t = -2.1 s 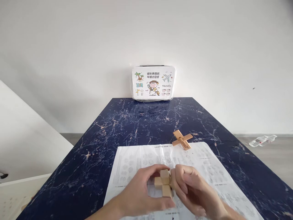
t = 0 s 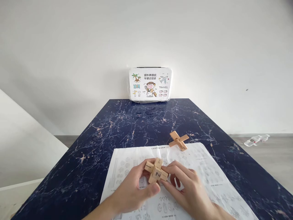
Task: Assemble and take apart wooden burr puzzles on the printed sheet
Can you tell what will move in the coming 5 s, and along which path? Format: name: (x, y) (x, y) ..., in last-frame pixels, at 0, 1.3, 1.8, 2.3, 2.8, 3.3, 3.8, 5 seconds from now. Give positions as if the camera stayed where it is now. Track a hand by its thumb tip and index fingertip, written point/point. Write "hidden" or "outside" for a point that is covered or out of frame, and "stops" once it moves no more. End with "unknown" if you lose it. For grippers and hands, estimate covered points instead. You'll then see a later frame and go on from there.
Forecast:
pale notched wooden block 1: (155, 172) (162, 182) (164, 183) (150, 160) (140, 156) (140, 156) (140, 156) (144, 163)
pale notched wooden block 2: (157, 174) (157, 181) (159, 182) (174, 158) (161, 171) (155, 173) (151, 172) (153, 164)
pale notched wooden block 3: (151, 167) (153, 180) (154, 179) (168, 162) (169, 169) (162, 173) (155, 187) hidden
left hand: (162, 185)/(163, 162) (166, 202)/(163, 167) (165, 199)/(162, 165) (150, 169)/(147, 149) (150, 170)/(151, 156) (156, 179)/(157, 175) (151, 166)/(150, 172) (153, 178)/(153, 154)
right hand: (162, 179)/(161, 176) (166, 174)/(171, 184) (166, 172)/(173, 184) (178, 154)/(184, 171) (168, 163)/(178, 177) (164, 173)/(170, 184) (166, 190)/(158, 183) (164, 176)/(156, 170)

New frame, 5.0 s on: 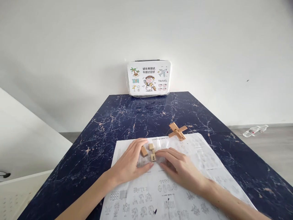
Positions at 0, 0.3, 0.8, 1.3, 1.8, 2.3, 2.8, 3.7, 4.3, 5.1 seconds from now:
pale notched wooden block 1: (143, 150) (136, 150) (127, 149) (119, 149) stops
pale notched wooden block 2: (152, 152) (149, 158) (130, 145) (125, 143) stops
flat wooden slat with cross-shaped slot: (178, 131) (178, 131) (178, 131) (178, 131) (178, 131) (177, 131) (177, 132) (169, 138) (162, 150) (157, 167)
flat wooden slat with straight slot: (179, 134) (179, 134) (179, 134) (179, 134) (179, 134) (178, 133) (177, 132) (169, 137) (162, 151) (153, 155)
flat C-notched wooden slat marked 3: (177, 131) (177, 131) (177, 131) (177, 131) (177, 131) (175, 130) (176, 132) (169, 140) (163, 151) (160, 162)
left hand: (152, 164)/(152, 144) (155, 166)/(157, 149) (132, 143)/(131, 141) (161, 179)/(166, 154) (159, 176)/(164, 154) (158, 175)/(164, 155) (158, 175)/(164, 156) (159, 175)/(164, 156) (153, 164)/(149, 166) (160, 184)/(155, 147)
right hand: (163, 162)/(155, 157) (162, 167)/(152, 160) (162, 166)/(153, 161) (162, 166)/(154, 163) (162, 159)/(158, 162) (176, 133)/(171, 141) (174, 136)/(175, 143) (167, 148)/(167, 163) (163, 160)/(171, 177) (162, 174)/(172, 181)

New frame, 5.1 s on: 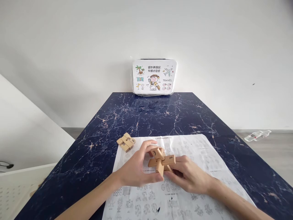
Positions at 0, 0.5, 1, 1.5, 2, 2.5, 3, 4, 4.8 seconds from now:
flat wooden slat with cross-shaped slot: (160, 165) (160, 165) (159, 164) (159, 161) (160, 161) (160, 162) (160, 164) (159, 163) (146, 143)
flat wooden slat with straight slot: (157, 153) (157, 154) (156, 154) (159, 158) stops
flat C-notched wooden slat marked 3: (163, 161) (163, 161) (162, 159) (161, 157) (161, 157) (161, 158) (158, 161) stops
left hand: (165, 182)/(160, 145) (165, 182)/(162, 148) (165, 180)/(160, 144) (165, 180)/(163, 146) (167, 181)/(163, 146) (165, 181)/(162, 147) (167, 187)/(163, 149) (166, 185)/(162, 147) (152, 153)/(144, 129)
right hand: (166, 172)/(176, 180) (166, 171)/(177, 178) (166, 170)/(177, 176) (171, 160)/(167, 163) (171, 159)/(165, 161) (171, 160)/(164, 161) (168, 163)/(164, 165) stops

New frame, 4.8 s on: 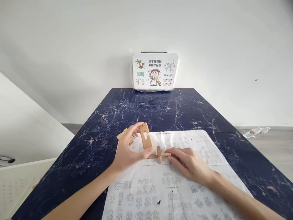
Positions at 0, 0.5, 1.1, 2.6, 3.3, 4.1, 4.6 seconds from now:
flat wooden slat with cross-shaped slot: (146, 137) (143, 138) (140, 137) (137, 132) stops
flat wooden slat with straight slot: (159, 154) (159, 154) (159, 154) (161, 160) (161, 159) (156, 163) (157, 164)
flat C-notched wooden slat marked 3: (157, 156) (157, 156) (157, 155) (162, 158) (164, 157) (159, 160) (160, 160)
left hand: (153, 147)/(145, 124) (151, 146)/(142, 129) (144, 139)/(142, 124) (162, 177)/(165, 144) (161, 174)/(163, 143) (164, 185)/(161, 146) (164, 183)/(160, 151)
right hand: (170, 157)/(164, 157) (170, 157)/(164, 158) (169, 157)/(163, 156) (171, 154)/(178, 167) (174, 153)/(184, 165) (166, 157)/(171, 169) (168, 157)/(172, 169)

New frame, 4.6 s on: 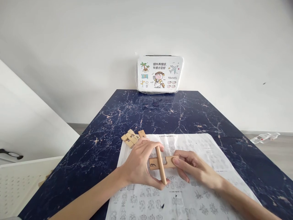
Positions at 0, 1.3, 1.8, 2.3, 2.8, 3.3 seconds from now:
flat wooden slat with cross-shaped slot: (142, 134) (142, 134) (143, 139) (144, 143) (143, 138) (143, 132)
flat wooden slat with straight slot: (161, 166) (156, 161) (148, 144) (147, 140) (150, 142) (147, 133)
flat C-notched wooden slat marked 3: (164, 163) (168, 158) (173, 139) (162, 140) (157, 142) (156, 141)
left hand: (168, 186)/(165, 153) (164, 182)/(162, 153) (157, 155)/(149, 130) (155, 147)/(148, 130) (156, 152)/(155, 131) (158, 150)/(161, 136)
right hand: (173, 159)/(176, 172) (176, 156)/(183, 170) (182, 138)/(184, 150) (172, 155)/(166, 141) (172, 159)/(160, 145) (171, 160)/(160, 146)

